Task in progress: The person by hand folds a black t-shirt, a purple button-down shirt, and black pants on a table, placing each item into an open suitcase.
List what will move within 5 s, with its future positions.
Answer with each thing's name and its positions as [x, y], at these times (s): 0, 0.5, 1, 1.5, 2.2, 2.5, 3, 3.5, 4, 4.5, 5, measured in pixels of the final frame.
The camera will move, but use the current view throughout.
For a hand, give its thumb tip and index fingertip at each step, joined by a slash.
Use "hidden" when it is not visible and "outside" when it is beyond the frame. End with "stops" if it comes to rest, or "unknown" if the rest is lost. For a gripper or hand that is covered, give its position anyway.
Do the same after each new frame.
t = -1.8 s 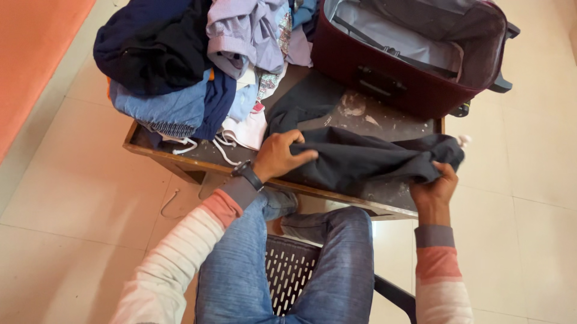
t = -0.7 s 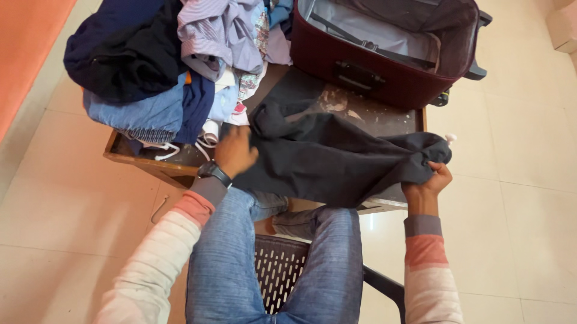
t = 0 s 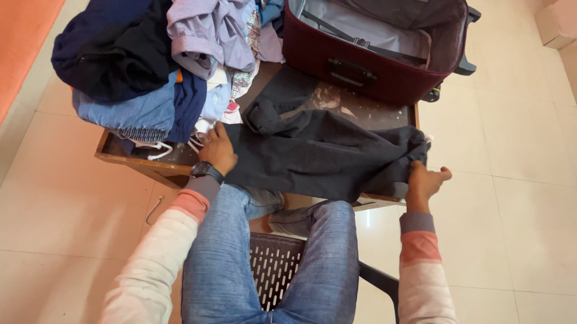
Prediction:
black pants: [320, 153] [316, 149] [312, 152] [334, 143] [341, 143] [334, 142] [335, 142] [336, 142] [335, 140] [337, 144] [336, 149]
left hand: [235, 156]/[215, 121] [249, 141]/[252, 139] [231, 118]/[249, 125] [300, 166]/[302, 153] [304, 171]/[310, 169] [300, 171]/[303, 170] [300, 173]/[299, 175] [296, 173]/[294, 173] [294, 169]/[298, 163] [291, 168]/[295, 165] [280, 160]/[286, 156]
right hand: [415, 162]/[443, 167] [353, 187]/[369, 163] [346, 186]/[358, 173] [313, 176]/[315, 162] [335, 173]/[331, 169] [327, 170]/[325, 168] [325, 173]/[321, 169] [317, 179]/[312, 165] [329, 176]/[328, 165] [348, 184]/[360, 166] [359, 184]/[371, 163]

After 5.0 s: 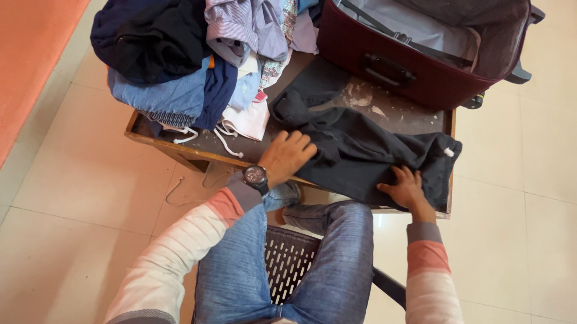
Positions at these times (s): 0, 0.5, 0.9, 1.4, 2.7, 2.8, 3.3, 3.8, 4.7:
black pants: [359, 148] [345, 160] [345, 159] [348, 160] [356, 164] [355, 164] [354, 163] [345, 162] [350, 157]
left hand: [301, 155]/[308, 151] [235, 129]/[228, 115] [295, 116]/[290, 106] [320, 107]/[323, 96] [332, 140]/[330, 139] [331, 141]/[330, 139] [326, 137]/[325, 137] [242, 91]/[240, 94] [249, 57]/[230, 54]
right hand: [378, 187]/[393, 166] [398, 185]/[418, 172] [389, 177]/[407, 169] [379, 181]/[404, 161] [378, 184]/[404, 162] [378, 184]/[404, 162] [377, 184]/[403, 162] [376, 184]/[401, 161] [377, 179]/[399, 158]

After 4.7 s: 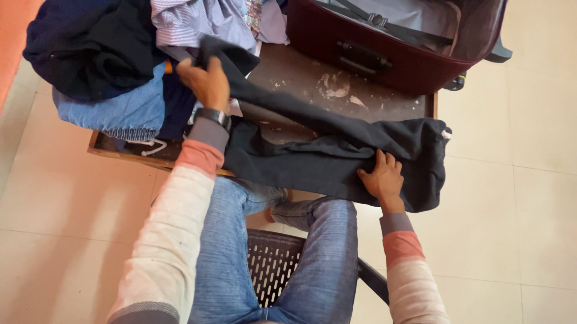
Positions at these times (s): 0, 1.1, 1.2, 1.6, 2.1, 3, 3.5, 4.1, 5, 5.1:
black pants: [329, 153] [329, 149] [329, 147] [332, 146] [328, 145] [332, 133] [332, 139] [330, 140] [324, 138] [323, 139]
left hand: [212, 55]/[192, 53] [224, 16]/[194, 14] [228, 18]/[188, 8] [269, 126]/[273, 102] [272, 128]/[268, 108] [262, 121]/[255, 107] [240, 93]/[235, 90] [255, 139]/[243, 122] [196, 103]/[187, 88] [184, 102]/[166, 85]
right hand: [360, 173]/[381, 150] [360, 173]/[381, 149] [361, 173]/[381, 149] [382, 151]/[387, 151] [393, 127]/[391, 121] [355, 168]/[380, 151] [357, 174]/[381, 157] stops

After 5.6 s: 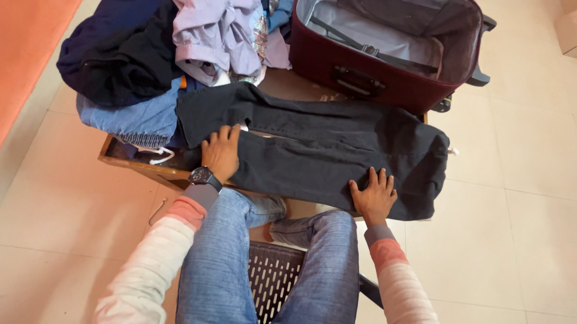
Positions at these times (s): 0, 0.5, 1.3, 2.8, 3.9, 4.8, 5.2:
black pants: [320, 148] [319, 151] [318, 150] [308, 151] [306, 150] [319, 152] [314, 151]
left hand: [232, 151]/[237, 127] [215, 128]/[212, 137] [233, 165]/[234, 130] [226, 152]/[230, 135] [229, 156]/[229, 134] [255, 166]/[254, 152] [254, 167]/[252, 153]
right hand: [351, 182]/[374, 168] [351, 183]/[374, 168] [351, 182]/[373, 167] [342, 187]/[346, 171] [369, 161]/[384, 144] [441, 178]/[459, 172] [373, 197]/[391, 167]

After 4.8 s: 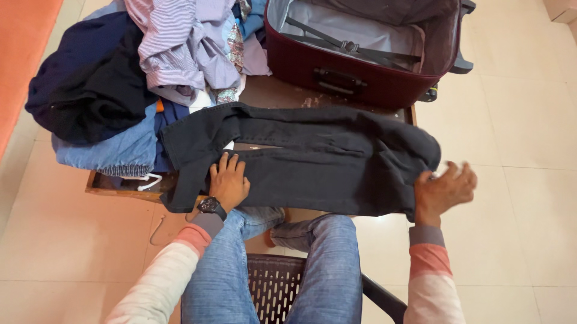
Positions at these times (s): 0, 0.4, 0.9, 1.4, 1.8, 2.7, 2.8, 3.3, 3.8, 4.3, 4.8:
black pants: [307, 157] [301, 157] [300, 158] [304, 160] [306, 158] [310, 193] [309, 195] [292, 163] [281, 158] [299, 185] [412, 156]
left hand: [244, 178]/[242, 164] [243, 179]/[240, 166] [242, 180]/[240, 168] [258, 159]/[257, 137] [260, 146]/[258, 119] [239, 232]/[243, 195] [232, 241]/[239, 202] [234, 99]/[236, 89] [292, 203]/[279, 171] [307, 275]/[325, 230] [307, 195]/[316, 166]
right hand: [430, 172]/[447, 165] [365, 196]/[380, 165] [375, 187]/[385, 172] [382, 186]/[388, 173] [385, 185]/[391, 173] [362, 206]/[381, 151] [364, 204]/[378, 150] [345, 209]/[340, 200] [299, 181]/[290, 191] [327, 157]/[295, 158] [445, 67]/[419, 76]

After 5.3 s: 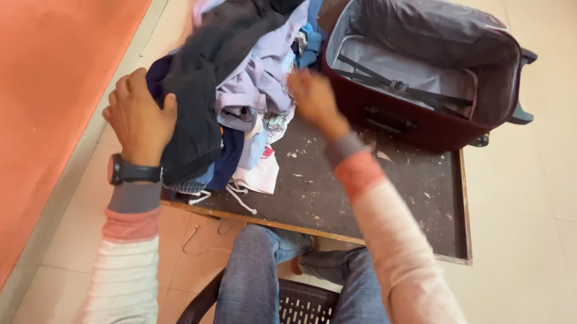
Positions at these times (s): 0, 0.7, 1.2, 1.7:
black pants: [200, 76] [200, 88] stops
left hand: [178, 99]/[151, 72] [307, 183]/[303, 168] [310, 180]/[303, 173] [312, 175]/[305, 162]
right hand: [291, 85]/[292, 80] [307, 185]/[310, 167] [310, 186]/[319, 168] [371, 125]/[392, 94]

